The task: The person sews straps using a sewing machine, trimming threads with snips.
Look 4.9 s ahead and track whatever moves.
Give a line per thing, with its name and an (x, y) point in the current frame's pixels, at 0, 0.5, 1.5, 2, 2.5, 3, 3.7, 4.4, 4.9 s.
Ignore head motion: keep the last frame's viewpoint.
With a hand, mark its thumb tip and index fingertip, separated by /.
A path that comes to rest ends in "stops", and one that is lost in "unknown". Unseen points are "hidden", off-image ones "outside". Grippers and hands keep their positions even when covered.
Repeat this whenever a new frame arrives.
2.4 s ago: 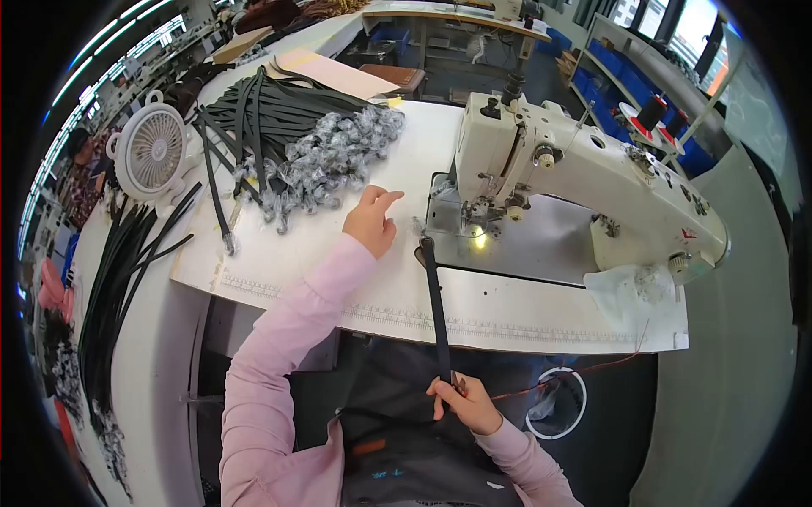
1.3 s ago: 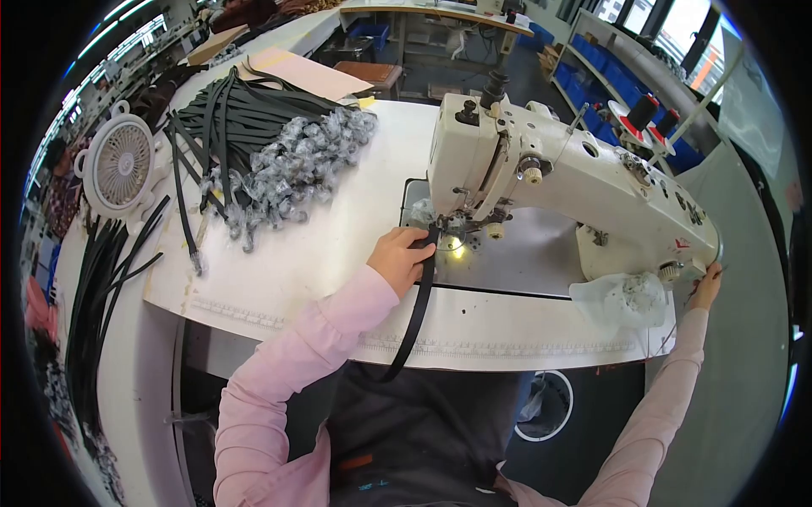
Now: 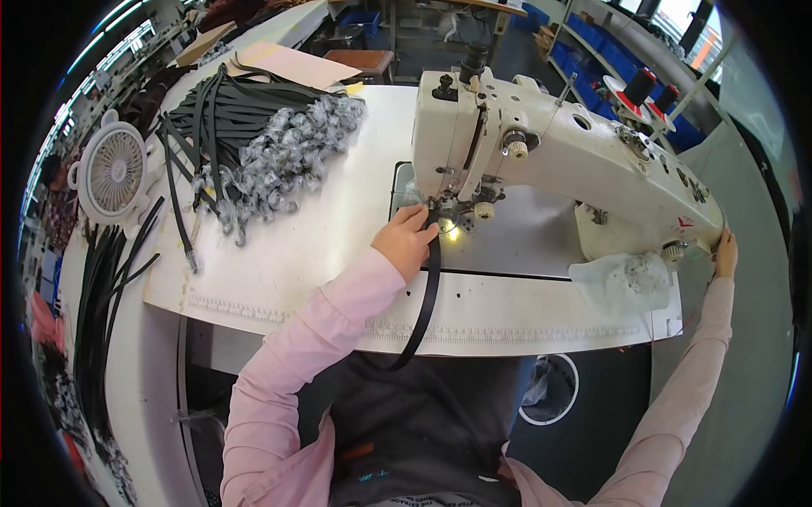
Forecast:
right hand: (725, 223)/(720, 227) (725, 233)/(720, 232) (726, 213)/(725, 216) (722, 227)/(717, 233) (726, 225)/(721, 224) (733, 234)/(732, 228) (725, 212)/(727, 213) (726, 217)/(725, 220) (737, 268)/(731, 265)

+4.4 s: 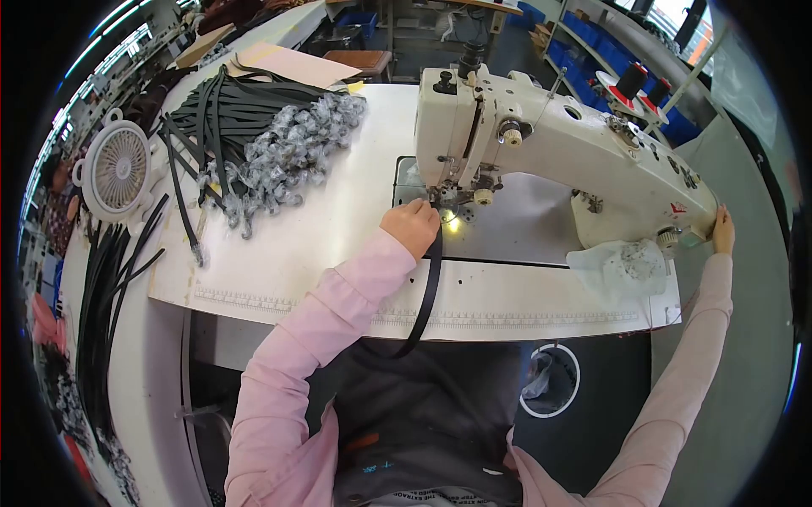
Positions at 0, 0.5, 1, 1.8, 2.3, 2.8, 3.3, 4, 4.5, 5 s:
black strap with wrapped clasp: (429, 298) (432, 298) (437, 291) (432, 258) (436, 283) (434, 285) (435, 305) (433, 310) (438, 318) (432, 310)
black strap with wrapped clasp: hidden hidden hidden hidden hidden (429, 97) (382, 143) (375, 144) (362, 137) (108, 203)
red-handled thread snips: hidden hidden (457, 340) (459, 313) (476, 275) (457, 298) (439, 246) (451, 306) stops
left hand: (423, 232)/(429, 215) (421, 237)/(430, 226) (424, 247)/(430, 236) (402, 140)/(398, 126) (402, 131)/(391, 122) (423, 129)/(420, 119) (374, 211)/(379, 195) (381, 231)/(386, 195) (352, 197)/(343, 158) (48, 348)/(49, 323)
right hand: (721, 206)/(720, 209) (732, 254)/(727, 251) (448, 326)/(437, 307) (446, 306)/(431, 287) (459, 283)/(457, 252) (447, 303)/(432, 273) (442, 229)/(422, 245) (443, 298)/(423, 281) (442, 293)/(434, 284) (433, 293)/(428, 285)

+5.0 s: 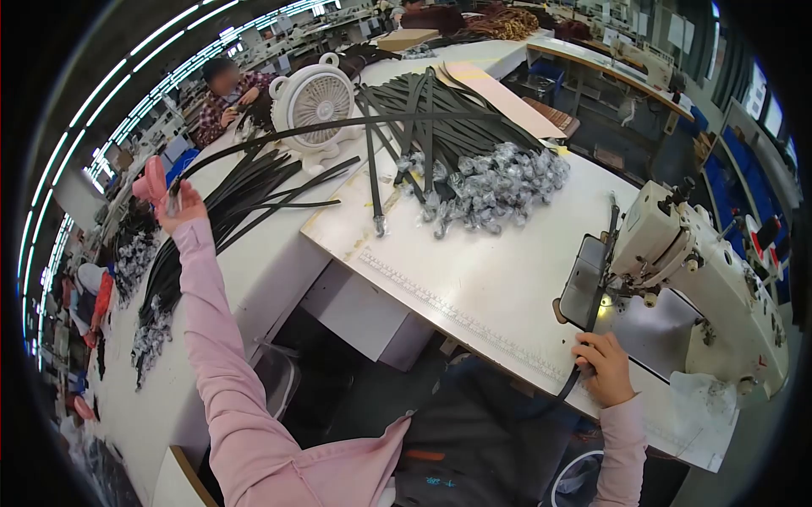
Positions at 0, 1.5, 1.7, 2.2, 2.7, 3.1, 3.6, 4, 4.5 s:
black strap with wrapped clasp: (577, 371) (573, 386) (572, 386) (577, 368) (583, 355) (595, 325) (601, 302) (607, 290) (605, 290)
red-handled thread snips: (589, 371) (585, 374) (584, 372) (541, 421) (575, 478) (539, 475) (579, 386) (591, 362) (601, 356)
left hand: (159, 206)/(174, 188) (584, 324)/(600, 304) (581, 327)/(600, 304) (580, 328)/(598, 304) (582, 328)/(599, 305) (581, 328)/(597, 304) (580, 328)/(598, 303) (580, 324)/(596, 304) (585, 308)/(594, 302)
right hand: (579, 359)/(580, 351) (583, 369)/(584, 358) (578, 367)/(582, 356) (561, 425)/(571, 406) (554, 468)/(557, 431) (573, 467)/(573, 438) (586, 378)/(580, 362) (595, 359)/(592, 343) (602, 351)/(604, 332)

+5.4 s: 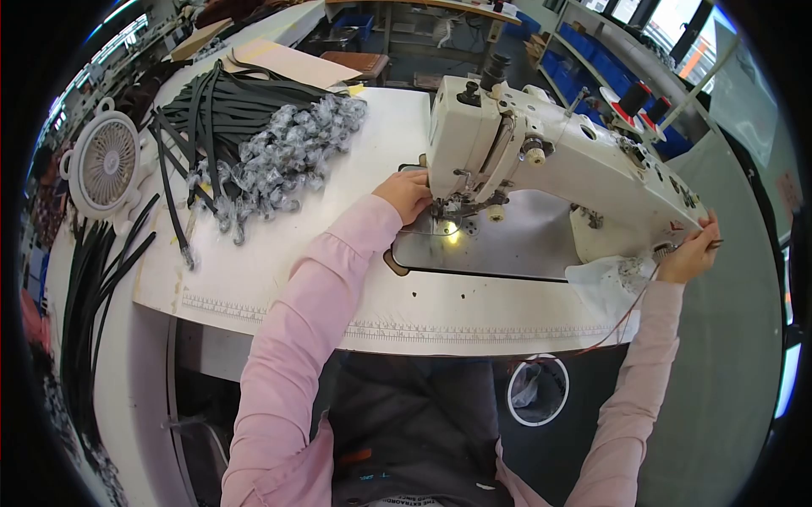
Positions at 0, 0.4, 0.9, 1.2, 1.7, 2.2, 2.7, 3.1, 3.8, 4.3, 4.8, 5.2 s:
black strap with wrapped clasp: (429, 196) (428, 194) (361, 147) (369, 146) (364, 142) (362, 144) (361, 143) (363, 142) (389, 195) (368, 293) (449, 366) (451, 349)
red-handled thread snips: (700, 246) (699, 270) (691, 270) (678, 269) (682, 271) (686, 271) (697, 265) (685, 273) (640, 300) (464, 307) (465, 328) (463, 334)
left hand: (428, 201)/(435, 196) (427, 201)/(438, 194) (421, 224)/(418, 219) (424, 221)/(422, 217) (424, 220)/(421, 214) (425, 216)/(422, 212) (424, 216)/(421, 211) (420, 216)/(409, 206) (450, 280)/(443, 268) (450, 351)/(445, 346) (440, 414)/(441, 399) (434, 415)/(424, 405)
right hand: (715, 225)/(709, 210) (712, 229)/(708, 235) (707, 238)/(700, 244) (699, 251)/(692, 244) (702, 244)/(697, 242) (706, 243)/(698, 241) (711, 231)/(705, 236) (701, 248)/(695, 245) (644, 283)/(633, 283) (458, 303)/(449, 290) (450, 325)/(448, 312) (455, 330)/(452, 324)

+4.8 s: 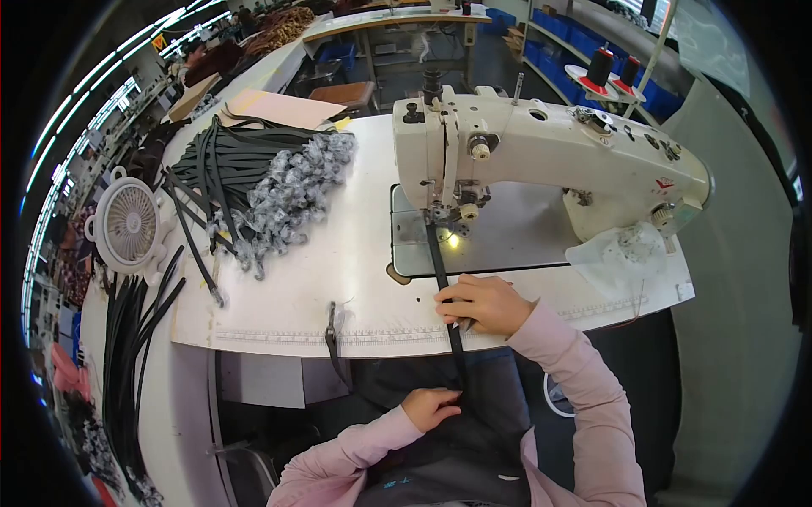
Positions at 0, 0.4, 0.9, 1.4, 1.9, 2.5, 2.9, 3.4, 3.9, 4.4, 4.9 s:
black strap with wrapped clasp: (459, 361) (455, 344) (449, 331) (447, 321) (436, 275) (429, 249) (428, 248) (424, 234) (428, 246) (430, 247) (430, 239)
red-handled thread snips: (466, 323) (464, 329) (462, 325) (463, 325) (461, 327) (459, 327) (459, 328) (460, 327) (461, 327) (475, 339) (471, 301)
left hand: (460, 410)/(460, 395) (450, 409)/(438, 400) (425, 276)/(429, 250) (429, 277)/(431, 250) (431, 277)/(429, 248) (431, 278)/(429, 251) (430, 277)/(429, 250) (430, 278)/(429, 250) (430, 277)/(429, 249) (429, 276)/(428, 250) (425, 266)/(430, 252)
right hand: (452, 322)/(446, 310) (457, 326)/(451, 320) (456, 321)/(449, 317) (457, 323)/(452, 317) (454, 323)/(440, 316) (450, 321)/(437, 314) (448, 322)/(437, 314) (449, 322)/(438, 314) (454, 322)/(440, 311) (461, 328)/(445, 322) (469, 299)/(448, 287)

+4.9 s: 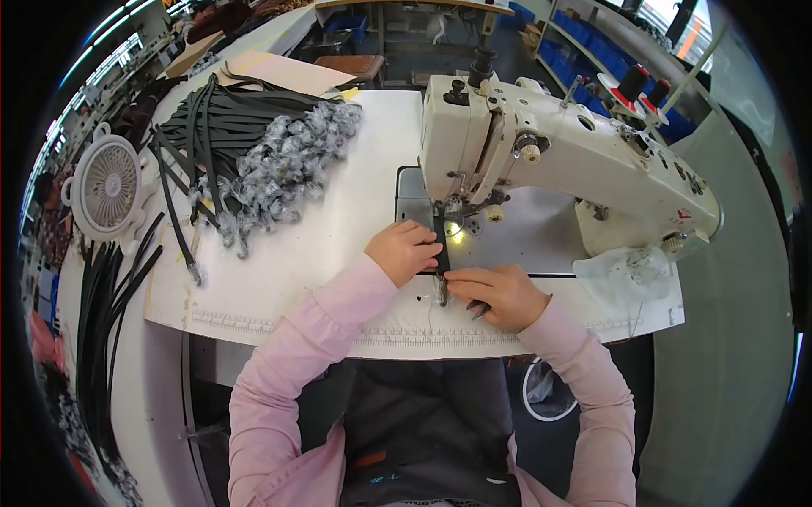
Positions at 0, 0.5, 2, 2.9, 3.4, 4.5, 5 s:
black strap with wrapped clasp: (440, 234) (438, 223) (438, 217) stops
red-handled thread snips: (478, 308) (470, 269) (698, 261) (696, 258) (689, 264) (684, 264) (681, 265)
left hand: (430, 263)/(438, 248) (426, 248)/(434, 234) (432, 242)/(438, 232) (431, 241)/(435, 232) (430, 240)/(436, 230) (431, 241)/(433, 237) (430, 240)/(435, 229)
right hand: (476, 304)/(456, 290) (465, 268)/(453, 254) (718, 224)/(711, 225) (721, 228)/(715, 225) (714, 237)/(705, 235) (710, 240)/(702, 236) (708, 242)/(700, 237)

